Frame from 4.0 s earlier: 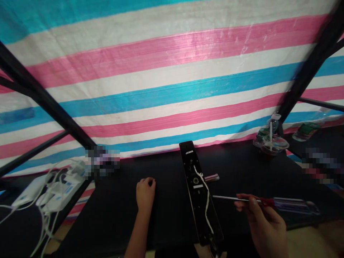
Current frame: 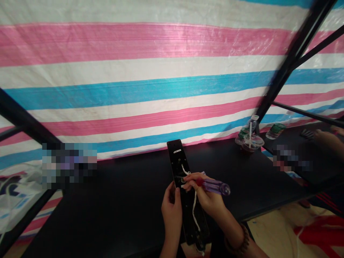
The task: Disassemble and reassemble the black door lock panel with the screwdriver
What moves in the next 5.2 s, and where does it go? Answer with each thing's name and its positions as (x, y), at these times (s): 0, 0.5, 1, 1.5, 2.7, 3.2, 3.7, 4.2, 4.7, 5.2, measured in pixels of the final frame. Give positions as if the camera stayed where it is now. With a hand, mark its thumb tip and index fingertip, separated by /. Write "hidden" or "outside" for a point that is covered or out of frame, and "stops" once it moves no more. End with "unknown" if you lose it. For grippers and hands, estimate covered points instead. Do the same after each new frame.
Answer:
screwdriver with purple and red handle: (202, 183) (225, 182) (221, 185) (197, 177) (195, 177) (195, 177) (196, 177) (197, 176) (201, 174) (202, 173)
left hand: (178, 187)/(175, 182) (175, 190)/(174, 186) (177, 190)/(178, 184) (179, 188)/(176, 183) (178, 185)/(174, 182) (178, 185)/(174, 181) (178, 185)/(174, 181) (178, 184)/(172, 177) (176, 180)/(176, 179) (177, 180)/(177, 179)
right hand: (191, 182)/(186, 183) (211, 182)/(204, 185) (206, 185)/(199, 189) (187, 178)/(183, 178) (187, 178)/(183, 178) (186, 179)/(182, 178) (187, 179)/(182, 179) (187, 176)/(182, 178) (190, 175)/(185, 178) (191, 174)/(186, 178)

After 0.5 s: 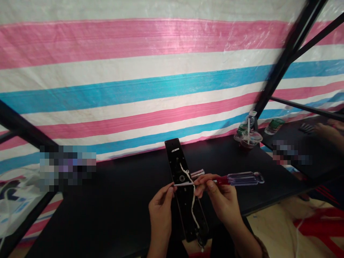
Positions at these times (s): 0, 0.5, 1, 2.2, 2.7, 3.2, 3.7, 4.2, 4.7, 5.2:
screwdriver with purple and red handle: (221, 180) (218, 183) (195, 175) (193, 175) (193, 176) (193, 175) (194, 174) (198, 172) (199, 172) (194, 168)
left hand: (173, 188)/(172, 185) (176, 189)/(176, 183) (178, 187)/(175, 182) (177, 184)/(173, 180) (177, 183)/(173, 180) (177, 184)/(173, 179) (177, 183)/(171, 176) (175, 179)/(175, 177) stops
right hand: (207, 180)/(201, 183) (202, 184)/(195, 188) (185, 177)/(180, 177) (184, 177)/(180, 177) (183, 178)/(179, 177) (185, 177)/(180, 178) (185, 175)/(180, 177) (187, 173)/(182, 177) (188, 173)/(183, 177) (184, 171)/(180, 175)

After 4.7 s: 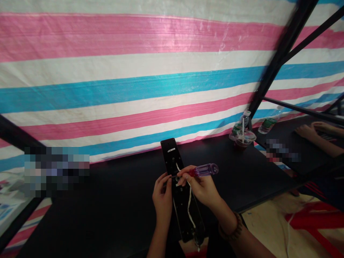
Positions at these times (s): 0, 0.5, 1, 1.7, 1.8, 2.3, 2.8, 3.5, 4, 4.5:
screwdriver with purple and red handle: (195, 172) (190, 168) (188, 169) (186, 170) (186, 170) (171, 159) (172, 160) (173, 158) (173, 161) (165, 161)
right hand: (183, 174)/(179, 177) (180, 171)/(175, 175) (179, 173)/(174, 178) (178, 173)/(173, 176) (178, 173)/(172, 175) (166, 168)/(164, 173) (168, 168)/(163, 172) (169, 167)/(161, 171) (171, 169)/(164, 176) (163, 170)/(164, 176)

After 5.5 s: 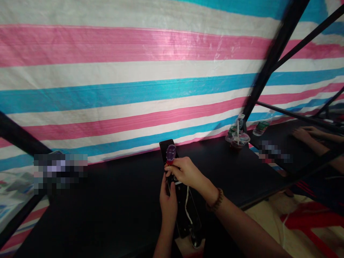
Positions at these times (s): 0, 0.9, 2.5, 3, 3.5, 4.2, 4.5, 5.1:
screwdriver with purple and red handle: (170, 158) (172, 165) (196, 169) stops
plastic drink cup with straw: (238, 140) (238, 140) (235, 140) (179, 170) (142, 190) (146, 191) stops
left hand: (172, 181)/(166, 173) (173, 182)/(166, 173) (155, 160)/(155, 160) stops
right hand: (166, 168)/(164, 172) (167, 171)/(164, 173) (232, 135)/(237, 133) (197, 193)/(189, 170) (156, 231)/(136, 198) (160, 243)/(143, 200) (158, 244)/(143, 203) (160, 240)/(143, 200)

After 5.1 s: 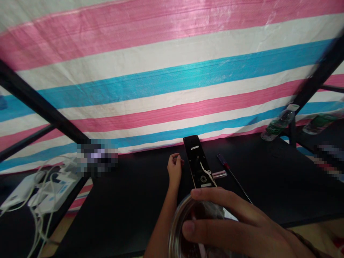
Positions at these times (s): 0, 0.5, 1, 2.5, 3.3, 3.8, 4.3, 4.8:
screwdriver with purple and red handle: (230, 172) (230, 172) (230, 172) (230, 172) (223, 165) (200, 147) (204, 141) (200, 138)
black door lock panel with white cable: (203, 178) (203, 178) (203, 178) (203, 178) (203, 178) (208, 186) (203, 178) (202, 172)
plastic drink cup with straw: (200, 231) (200, 230) (202, 229) (273, 139) (276, 139) stops
left hand: (180, 156)/(179, 155) (180, 156)/(179, 155) (180, 156)/(179, 155) (180, 155)/(178, 154) (183, 157)/(183, 156) (183, 154)/(188, 157) (185, 150)/(191, 152) (187, 151)/(191, 149)
right hand: outside/(187, 228) outside/(189, 226) outside/(194, 228) (269, 135)/(275, 126) (224, 170)/(228, 175) (200, 150)/(202, 154) (201, 149)/(205, 156) (201, 149)/(198, 152)

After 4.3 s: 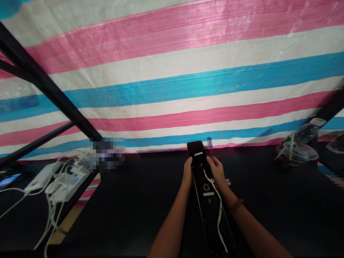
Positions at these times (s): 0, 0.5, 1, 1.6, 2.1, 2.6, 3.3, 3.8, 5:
black door lock panel with white cable: (209, 196) (208, 192) (206, 188) (208, 199) (210, 205) (211, 212) (211, 206) (209, 204) (205, 198)
left hand: (191, 156)/(196, 158) (193, 158)/(197, 156) (194, 159)/(206, 163) (193, 160)/(200, 160) (194, 159)/(200, 159) (194, 160)/(200, 161) (193, 161)/(195, 161) (195, 164)/(198, 164) (196, 165)/(198, 163)
right hand: (207, 157)/(211, 165) (208, 157)/(204, 159) (207, 157)/(204, 162) (206, 156)/(202, 160) (207, 157)/(203, 159) (207, 159)/(204, 161) stops

